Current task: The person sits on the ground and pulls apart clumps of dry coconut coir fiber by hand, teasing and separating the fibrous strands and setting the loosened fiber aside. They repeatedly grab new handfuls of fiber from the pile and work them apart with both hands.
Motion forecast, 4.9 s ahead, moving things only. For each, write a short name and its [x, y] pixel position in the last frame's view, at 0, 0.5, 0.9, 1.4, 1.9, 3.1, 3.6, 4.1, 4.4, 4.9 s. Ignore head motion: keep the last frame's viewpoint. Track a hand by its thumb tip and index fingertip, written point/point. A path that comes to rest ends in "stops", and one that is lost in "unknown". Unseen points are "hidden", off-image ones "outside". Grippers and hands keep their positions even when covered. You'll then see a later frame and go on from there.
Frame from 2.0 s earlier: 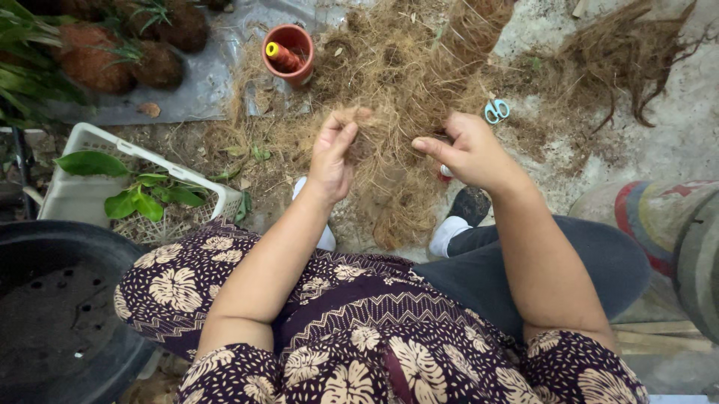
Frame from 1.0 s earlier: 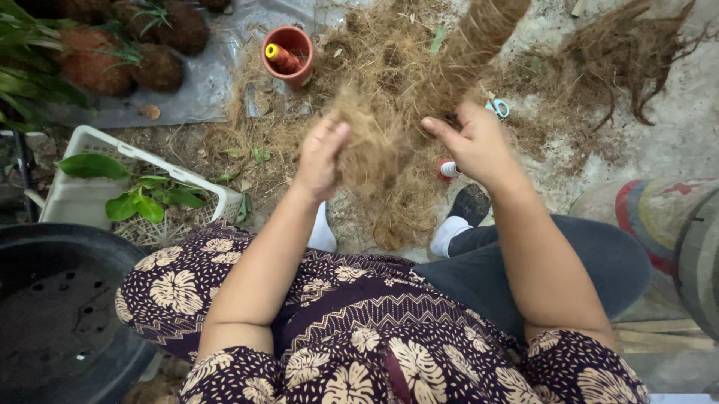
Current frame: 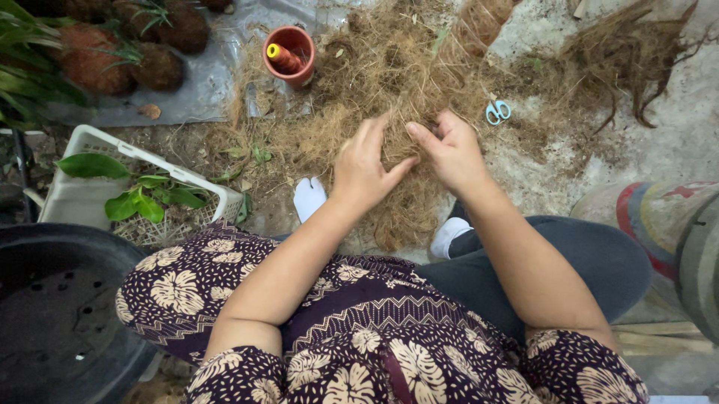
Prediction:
coir-wrapped wooden pole: [440, 81] [440, 80] [438, 81] [440, 82] [407, 89] [388, 90] [420, 92] [451, 95] [452, 96] [428, 110]
thin pale twine: hidden hidden hidden hidden [427, 133] [398, 142] [404, 137] [449, 92] [447, 102] [422, 121]
left hand: [414, 161]/[386, 112] [401, 165]/[378, 139] [409, 169]/[355, 104] [412, 169]/[406, 140] [402, 169]/[392, 137] [400, 160]/[384, 123] [414, 179]/[393, 135] [408, 200]/[400, 159] [378, 171]/[398, 159] [353, 142]/[354, 144]
right hand: [412, 129]/[418, 130] [394, 158]/[405, 136] [406, 146]/[416, 119] [407, 157]/[408, 121] [403, 172]/[415, 124] [402, 159]/[405, 158] [397, 155]/[392, 142] [436, 111]/[437, 102] [429, 118]/[433, 112] [409, 138]/[418, 144]

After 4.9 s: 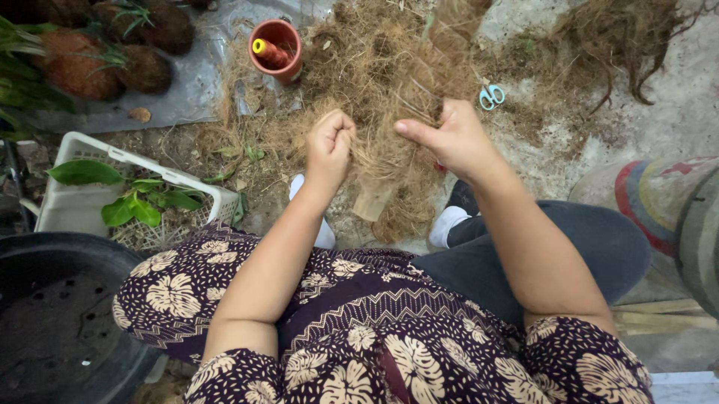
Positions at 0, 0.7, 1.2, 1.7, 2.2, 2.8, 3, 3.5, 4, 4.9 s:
coir-wrapped wooden pole: [419, 99] [426, 91] [415, 98] [414, 99] [415, 97] [417, 99] [419, 93] [417, 94] [410, 93] [382, 88]
thin pale twine: [413, 110] [421, 98] [411, 115] [412, 112] [412, 118] [411, 116] [414, 112] [407, 120] [400, 126] [386, 142]
left hand: [345, 135]/[347, 137] [346, 173]/[352, 117] [363, 136]/[362, 132] [365, 143]/[372, 136] [375, 143]/[378, 146] [373, 143]/[380, 138] [396, 159]/[382, 129] [406, 170]/[400, 142] [399, 160]/[402, 153] [381, 136]/[376, 129]
right hand: [401, 128]/[411, 134] [408, 115]/[419, 116] [394, 130]/[407, 137] [396, 125]/[414, 135] [398, 133]/[397, 123] [398, 136]/[400, 126] [399, 129]/[399, 114] [397, 140]/[393, 130] [395, 146]/[390, 142] [400, 166]/[404, 168]

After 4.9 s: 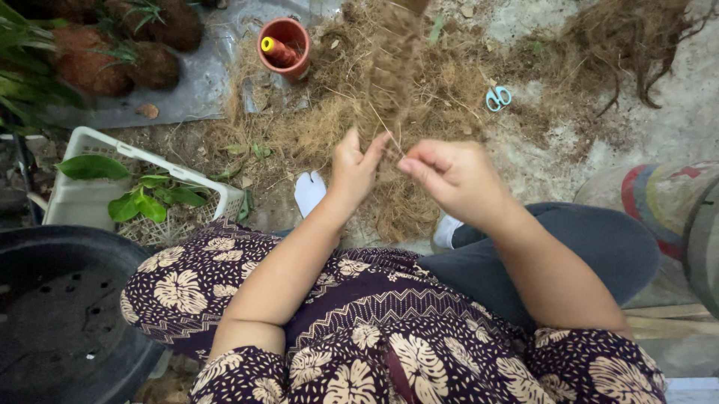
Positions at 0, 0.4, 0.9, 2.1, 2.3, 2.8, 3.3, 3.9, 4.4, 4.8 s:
coir-wrapped wooden pole: [390, 88] [400, 97] [398, 110] [387, 92] [398, 95] [421, 96] [406, 92] [378, 91] [413, 103] [408, 101]
thin pale twine: [393, 141] [410, 131] [403, 144] [395, 129] [415, 126] [421, 130] [385, 132] [387, 127] [402, 159] [411, 133]
left hand: [387, 136]/[383, 129] [377, 163]/[393, 162] [368, 152]/[416, 172] [392, 140]/[388, 117] [384, 160]/[398, 156] [369, 146]/[414, 147] [381, 146]/[386, 129] [359, 130]/[366, 121] [381, 156]/[403, 186] [368, 141]/[384, 137]
right hand: [408, 165]/[411, 167] [418, 138]/[421, 135] [402, 139]/[397, 130] [414, 140]/[421, 140] [413, 146]/[411, 124] [402, 155]/[406, 130] [397, 138]/[427, 113] [406, 137]/[418, 149] [400, 169]/[392, 154] [400, 143]/[399, 122]

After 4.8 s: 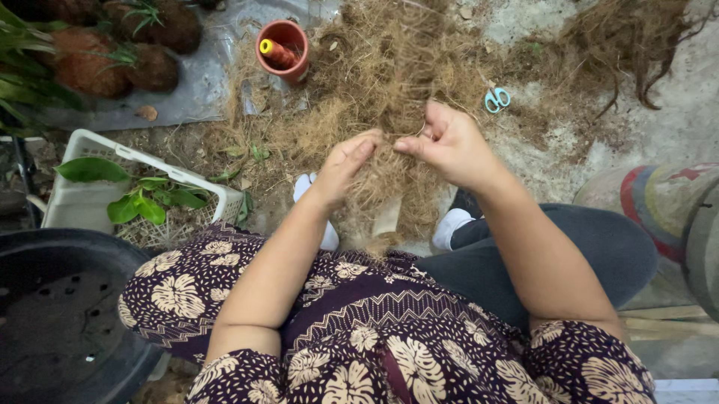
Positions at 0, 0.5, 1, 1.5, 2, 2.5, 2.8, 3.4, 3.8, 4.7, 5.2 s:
coir-wrapped wooden pole: [407, 103] [408, 97] [381, 94] [384, 96] [416, 96] [419, 95] [434, 89] [436, 96] [425, 100] [437, 94] [420, 99]
thin pale twine: [410, 135] [405, 128] [389, 136] [400, 135] [402, 135] [394, 130] [404, 120] [413, 111] [404, 118] [418, 105] [405, 113]
left hand: [367, 143]/[383, 139] [394, 154]/[397, 131] [385, 148]/[385, 135] [372, 151]/[392, 152] [376, 140]/[420, 150] [396, 159]/[403, 140] [396, 167]/[375, 117] [377, 154]/[380, 142] [359, 143]/[368, 133] [375, 164]/[360, 158] [362, 146]/[363, 137]
right hand: [399, 145]/[398, 124] [396, 136]/[400, 104] [410, 145]/[422, 135] [398, 145]/[403, 133] [400, 148]/[401, 125] [399, 142]/[407, 120] [412, 128]/[419, 118] [413, 120]/[434, 121] [402, 128]/[422, 128] [417, 117]/[429, 115] [401, 124]/[418, 122]

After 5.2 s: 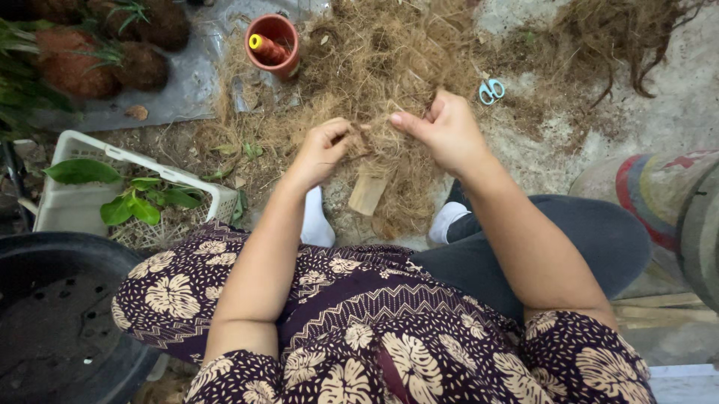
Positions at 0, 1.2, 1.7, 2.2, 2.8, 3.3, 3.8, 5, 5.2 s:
coir-wrapped wooden pole: [412, 92] [432, 77] [439, 70] [429, 79] [427, 81] [411, 95] [410, 94] [417, 85] [412, 87]
thin pale twine: [398, 107] [413, 87] [422, 75] [410, 90] [402, 93] [392, 114] [388, 124] [384, 120] [381, 124]
left hand: [356, 141]/[357, 132] [391, 197]/[383, 190] [338, 146]/[333, 141] [352, 145]/[348, 143] [371, 151]/[350, 111] [364, 145]/[379, 142] [366, 142]/[387, 144] [398, 162]/[364, 106] [398, 164]/[388, 132]
right hand: [394, 118]/[412, 116] [410, 96]/[425, 96] [417, 87]/[440, 89] [406, 102]/[425, 100] [397, 103]/[417, 102] [388, 124]/[405, 123] [387, 137]/[415, 134] [384, 137]/[402, 141] [383, 138]/[392, 138]

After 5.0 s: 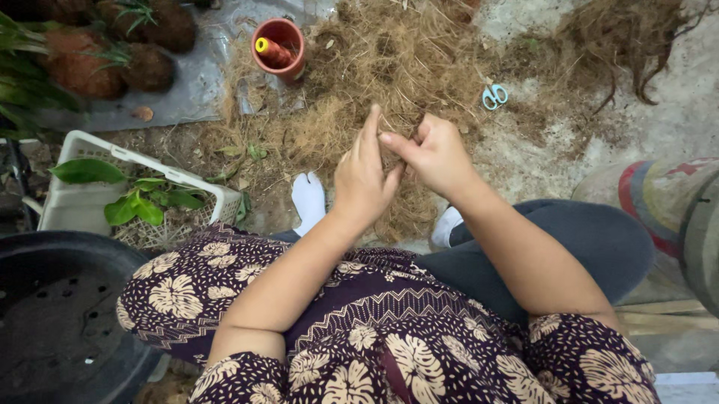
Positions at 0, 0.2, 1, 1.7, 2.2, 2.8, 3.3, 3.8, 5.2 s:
coir-wrapped wooden pole: [421, 90] [417, 91] [399, 101] [378, 96] [392, 107] [395, 100] [396, 99] [376, 94] [396, 105]
thin pale twine: [389, 123] [385, 128] [384, 143] [385, 153] [399, 171] [408, 131] [388, 147] [405, 169] [395, 169]
left hand: [401, 165]/[369, 109] [402, 168]/[392, 135] [391, 166]/[402, 159] [387, 151]/[385, 143] [384, 198]/[394, 188] [375, 156]/[394, 138] [386, 158]/[378, 136] [375, 148]/[375, 131] [372, 160]/[397, 181]
right hand: [388, 140]/[406, 145] [387, 141]/[396, 141] [392, 153]/[390, 152] [406, 167]/[422, 174] [404, 172]/[391, 133] [393, 148]/[412, 123] [395, 155]/[419, 119] [424, 192]/[429, 197] [401, 178]/[391, 150]

